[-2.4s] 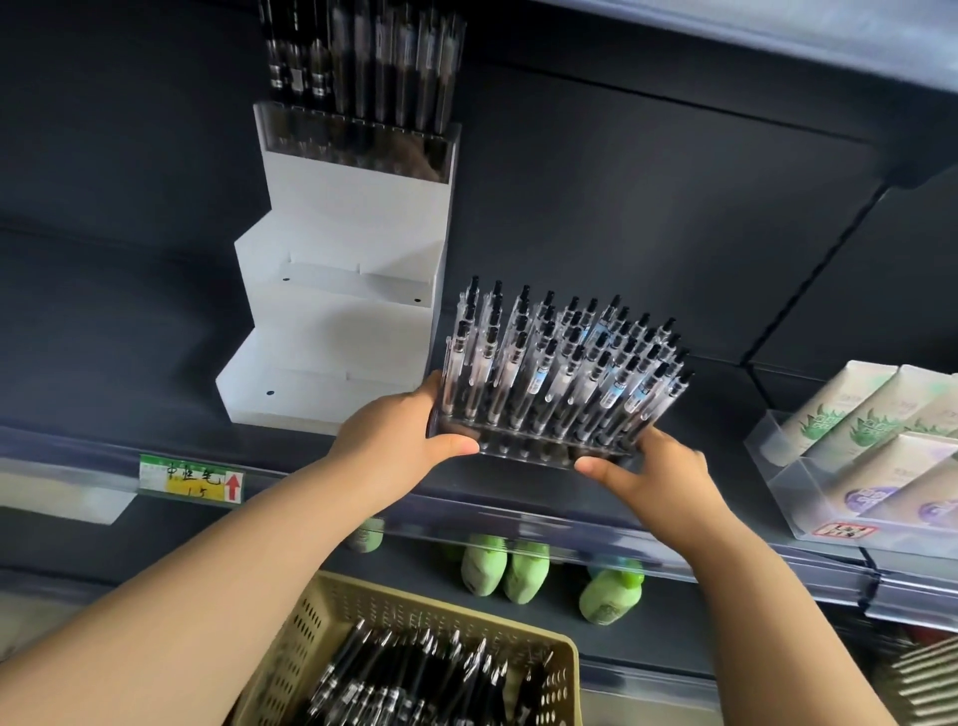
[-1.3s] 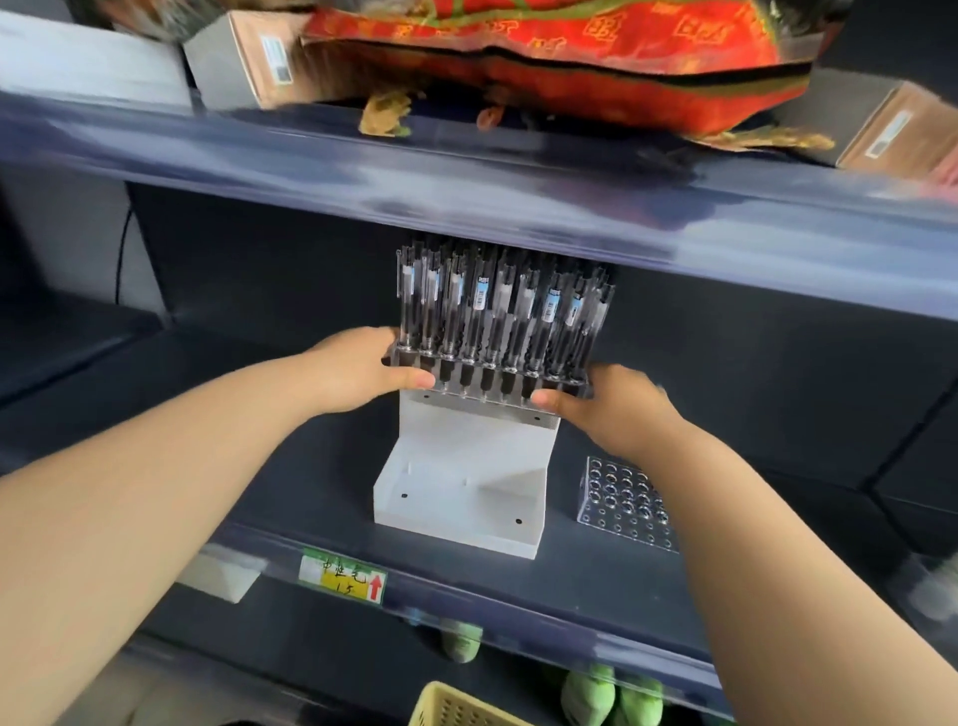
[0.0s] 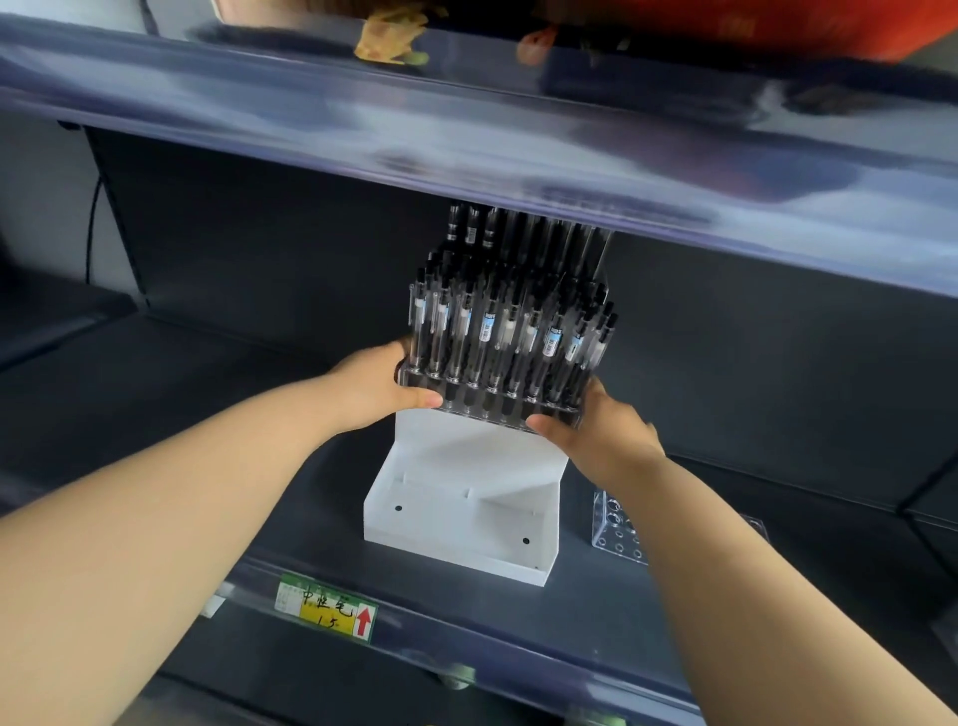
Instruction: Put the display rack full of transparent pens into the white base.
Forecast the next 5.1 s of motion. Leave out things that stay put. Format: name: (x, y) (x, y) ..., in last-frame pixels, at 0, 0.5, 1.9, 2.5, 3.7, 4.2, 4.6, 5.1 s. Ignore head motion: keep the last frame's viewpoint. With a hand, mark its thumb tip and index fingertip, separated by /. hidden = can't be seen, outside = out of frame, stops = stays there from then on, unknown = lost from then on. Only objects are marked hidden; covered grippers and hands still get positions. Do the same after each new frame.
clear perforated pen rack: (621, 530) (621, 530) (621, 530) (621, 530) (621, 530) (711, 547) (698, 555) (678, 647)
left hand: (444, 397)/(431, 348) (442, 393)/(428, 351) (445, 403)/(426, 369) (484, 262)/(488, 232) (626, 555)/(626, 474) (663, 560)/(656, 497) (663, 566)/(649, 511) (633, 671)/(625, 593)
right hand: (532, 408)/(578, 371) (530, 407)/(555, 387) (589, 431)/(585, 389) (553, 285)/(542, 271) (662, 530)/(653, 458) (746, 566)/(746, 522) (733, 591)/(733, 546) (718, 704)/(724, 630)

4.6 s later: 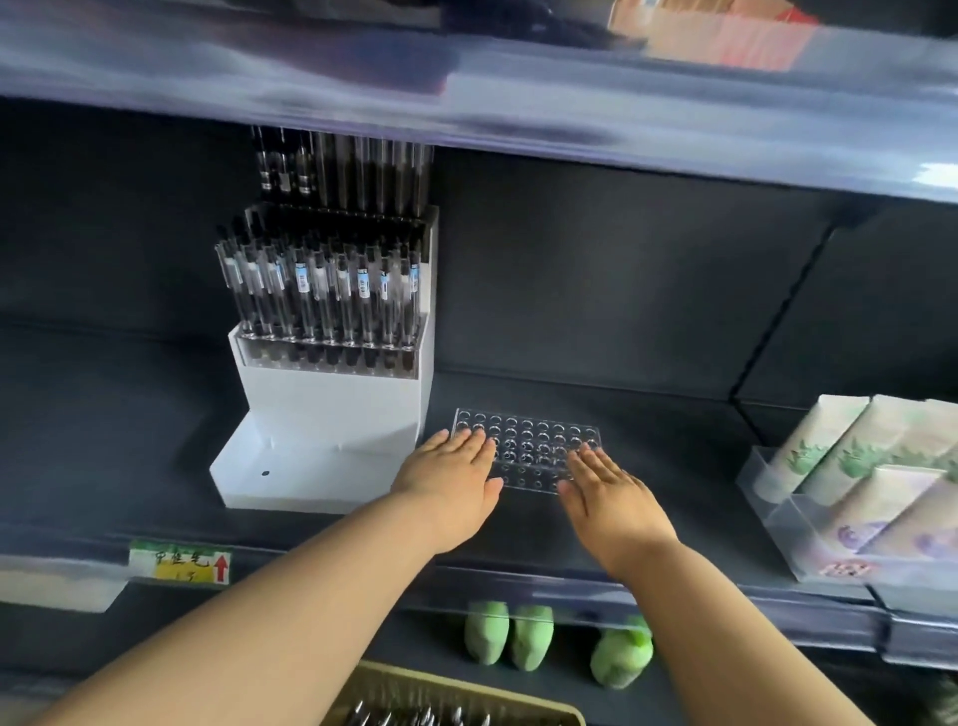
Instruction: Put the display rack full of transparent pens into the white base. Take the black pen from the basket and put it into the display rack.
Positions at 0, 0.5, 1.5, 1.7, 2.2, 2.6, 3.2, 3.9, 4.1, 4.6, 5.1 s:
clear perforated pen rack: (527, 451) (499, 511) (512, 526) stops
black click pen: hidden hidden hidden hidden (521, 723) (649, 457) (598, 440) (587, 447) stops
black click pen: hidden hidden hidden hidden hidden (510, 461) (565, 397) (593, 416) (597, 425) (596, 461) (595, 460)
left hand: (500, 467)/(494, 424) (458, 552)/(461, 493) outside outside (407, 721)/(445, 676) (529, 534)/(524, 494) (564, 450)/(576, 422) (583, 460)/(584, 433) (587, 470)/(586, 450) (584, 501)/(581, 486) (586, 497)/(578, 486)
right hand: (561, 476)/(569, 442) (531, 564)/(549, 508) outside outside (500, 712)/(503, 704) (601, 427)/(636, 418) (581, 451)/(591, 444) (585, 463)/(588, 446) (607, 470)/(601, 451) (612, 475)/(609, 458) (615, 485)/(610, 467)

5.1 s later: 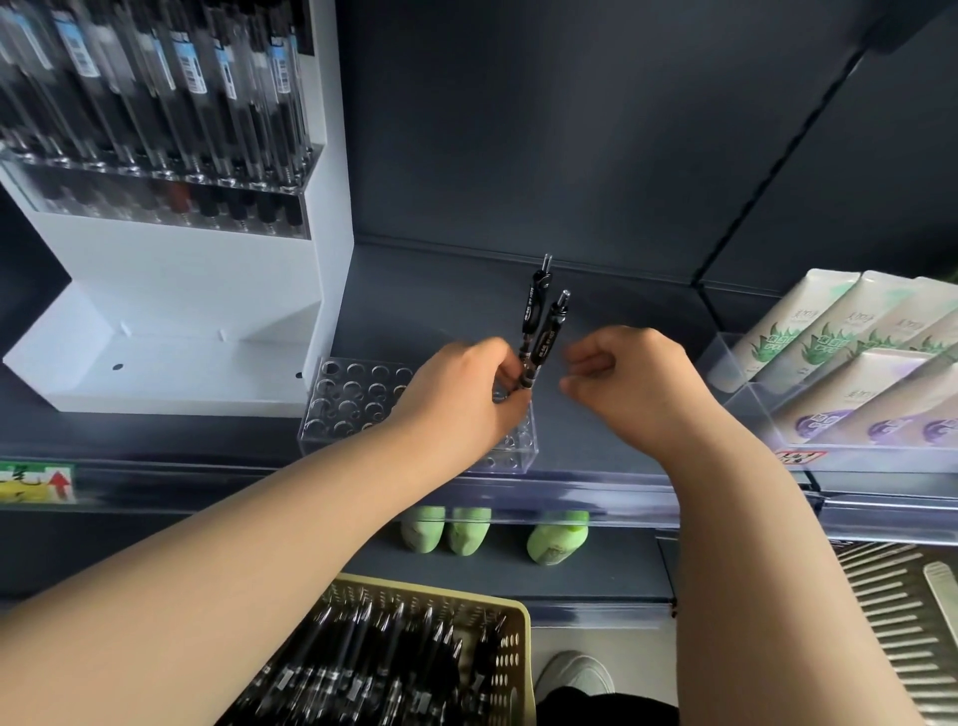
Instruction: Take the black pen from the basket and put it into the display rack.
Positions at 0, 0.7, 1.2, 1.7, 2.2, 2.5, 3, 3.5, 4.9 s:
left hand: (529, 390)/(521, 378) (463, 412)/(471, 386) (425, 405)/(442, 376) (452, 399)/(468, 371) (463, 386)/(476, 347) (466, 394)/(477, 356) (455, 382)/(466, 343) (460, 385)/(473, 346) (376, 470)/(398, 410)
right hand: (564, 376)/(560, 355) (541, 380)/(559, 355) (519, 347)/(534, 342) (529, 354)/(549, 361) (525, 354)/(550, 364) (537, 374)/(541, 365) (574, 339)/(536, 285) (563, 328)/(525, 303) (535, 355)/(555, 335)

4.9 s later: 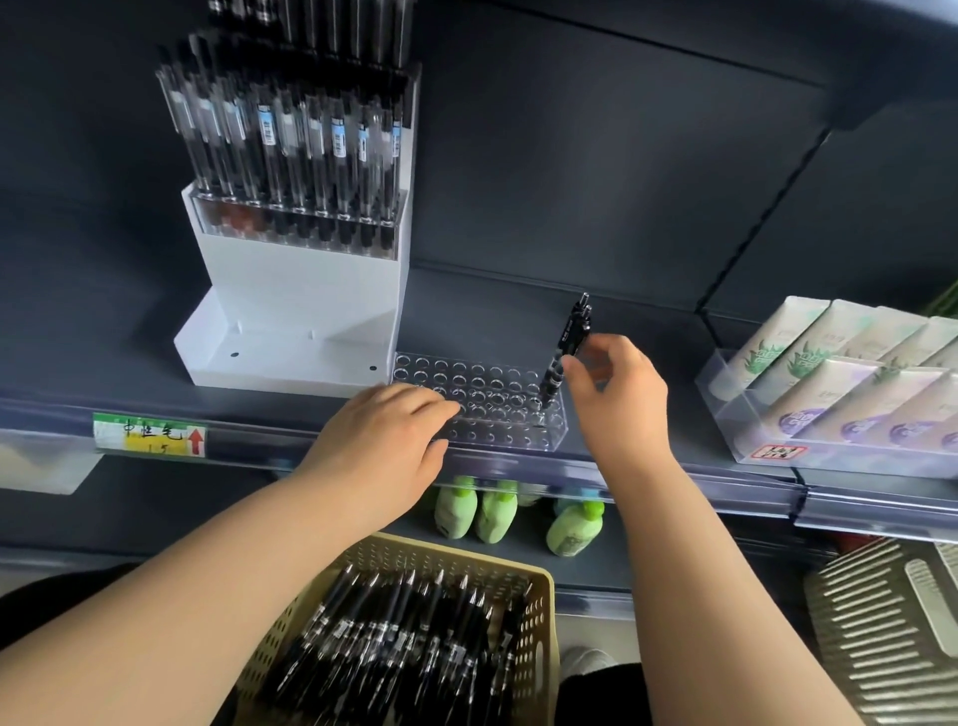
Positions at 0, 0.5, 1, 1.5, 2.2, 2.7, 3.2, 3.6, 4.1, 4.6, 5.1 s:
black click pen: hidden hidden hidden hidden (460, 551) (625, 320) (598, 341) (586, 354) (580, 359) (584, 353) (577, 360)
black click pen: hidden hidden hidden hidden hidden (552, 341) (586, 312) (585, 312) (586, 319) (579, 366) (574, 381)
left hand: (446, 435)/(461, 392) (430, 461)/(446, 415) (376, 630)/(410, 590) (374, 663)/(402, 652) (369, 601)/(410, 585) (536, 364)/(540, 337) (579, 351)/(580, 320) (583, 350)/(580, 320) (582, 356)/(583, 327) (573, 402)/(573, 386) (558, 405)/(557, 387)
right hand: (569, 353)/(583, 340) (524, 447)/(534, 423) (456, 640)/(455, 595) (435, 670)/(417, 632) (448, 566)/(458, 538) (635, 300)/(616, 292) (602, 323)/(601, 321) (582, 350)/(585, 344) (583, 345)/(576, 334) (594, 372)/(586, 369) (592, 400)/(587, 379)

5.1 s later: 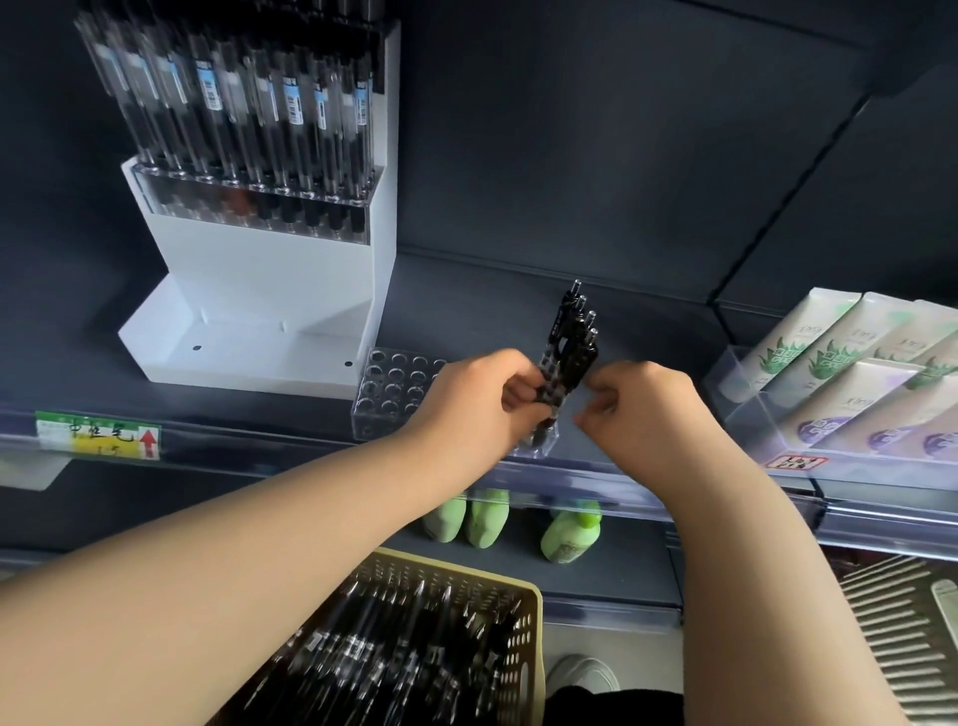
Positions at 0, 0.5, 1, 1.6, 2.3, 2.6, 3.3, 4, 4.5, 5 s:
black click pen: hidden hidden hidden hidden (482, 453) (571, 281) (553, 291) (539, 334) (543, 326) (543, 323)
black click pen: hidden hidden hidden hidden (387, 473) (420, 299) (506, 283) (501, 291) (516, 341) (526, 352)
left hand: (547, 409)/(546, 389) (388, 585)/(414, 585) (364, 658)/(409, 641) (373, 623)/(395, 614) (406, 495)/(419, 466) (443, 330)/(448, 303) (517, 307)/(517, 269) (510, 312)/(505, 288) (538, 343)/(534, 321) (534, 342)/(527, 341)
right hand: (586, 404)/(582, 379) (486, 577)/(489, 563) (452, 649)/(425, 620) (456, 627)/(443, 604) (439, 478)/(450, 471) (535, 286)/(579, 255) (563, 246)/(573, 227) (548, 267)/(550, 251) (557, 261)/(547, 254) (565, 264)/(549, 263)

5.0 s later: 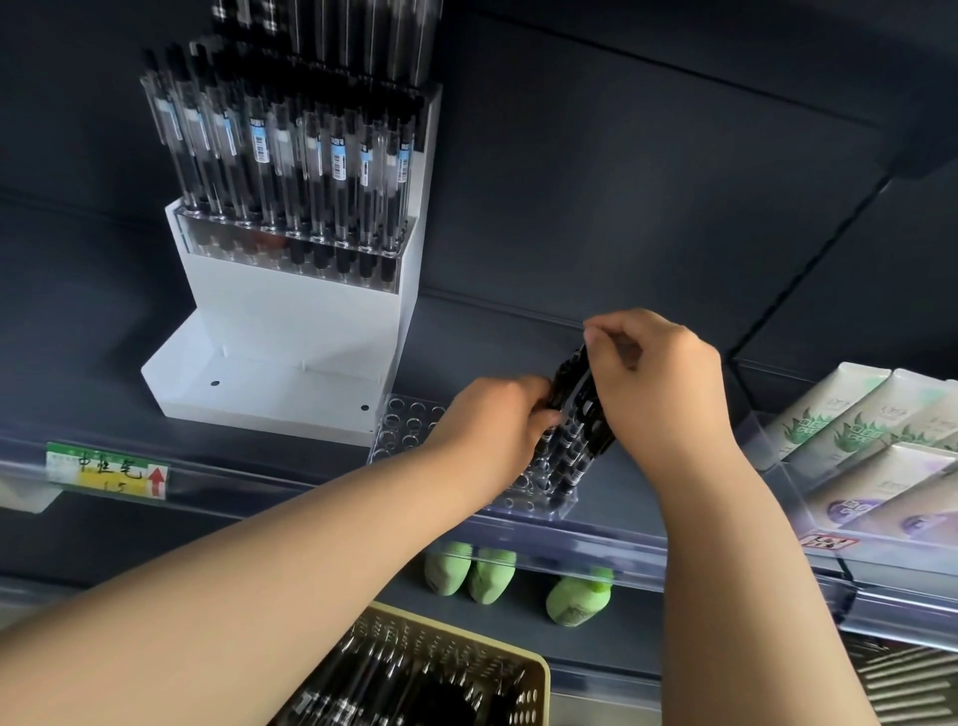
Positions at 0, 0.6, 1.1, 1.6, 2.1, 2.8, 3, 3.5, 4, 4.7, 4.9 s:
black click pen: (548, 412) (566, 422) (568, 418) (570, 414) (570, 414) (570, 414) (570, 414) hidden hidden hidden hidden
black click pen: hidden hidden hidden hidden hidden hidden (432, 607) (623, 377) (606, 351) (581, 393) (580, 391)
black click pen: hidden hidden hidden hidden hidden hidden (367, 591) (475, 364) (550, 347) (530, 365) (529, 360)
left hand: (556, 401)/(548, 399) (565, 411)/(550, 405) (459, 468)/(471, 432) (311, 680)/(336, 662) outside/(342, 701) (338, 674)/(352, 646) (372, 626)/(363, 608) (485, 405)/(484, 384) (561, 374)/(551, 348) (538, 384)/(537, 367) (538, 383)/(537, 366)
right hand: (595, 329)/(578, 326) (627, 341)/(606, 325) (524, 491)/(499, 458) outside/(423, 694) outside/(365, 694) (423, 699)/(412, 647) (401, 641)/(418, 616) (591, 377)/(626, 359) (609, 327)/(626, 325) (585, 351)/(599, 345) (583, 352)/(596, 347)

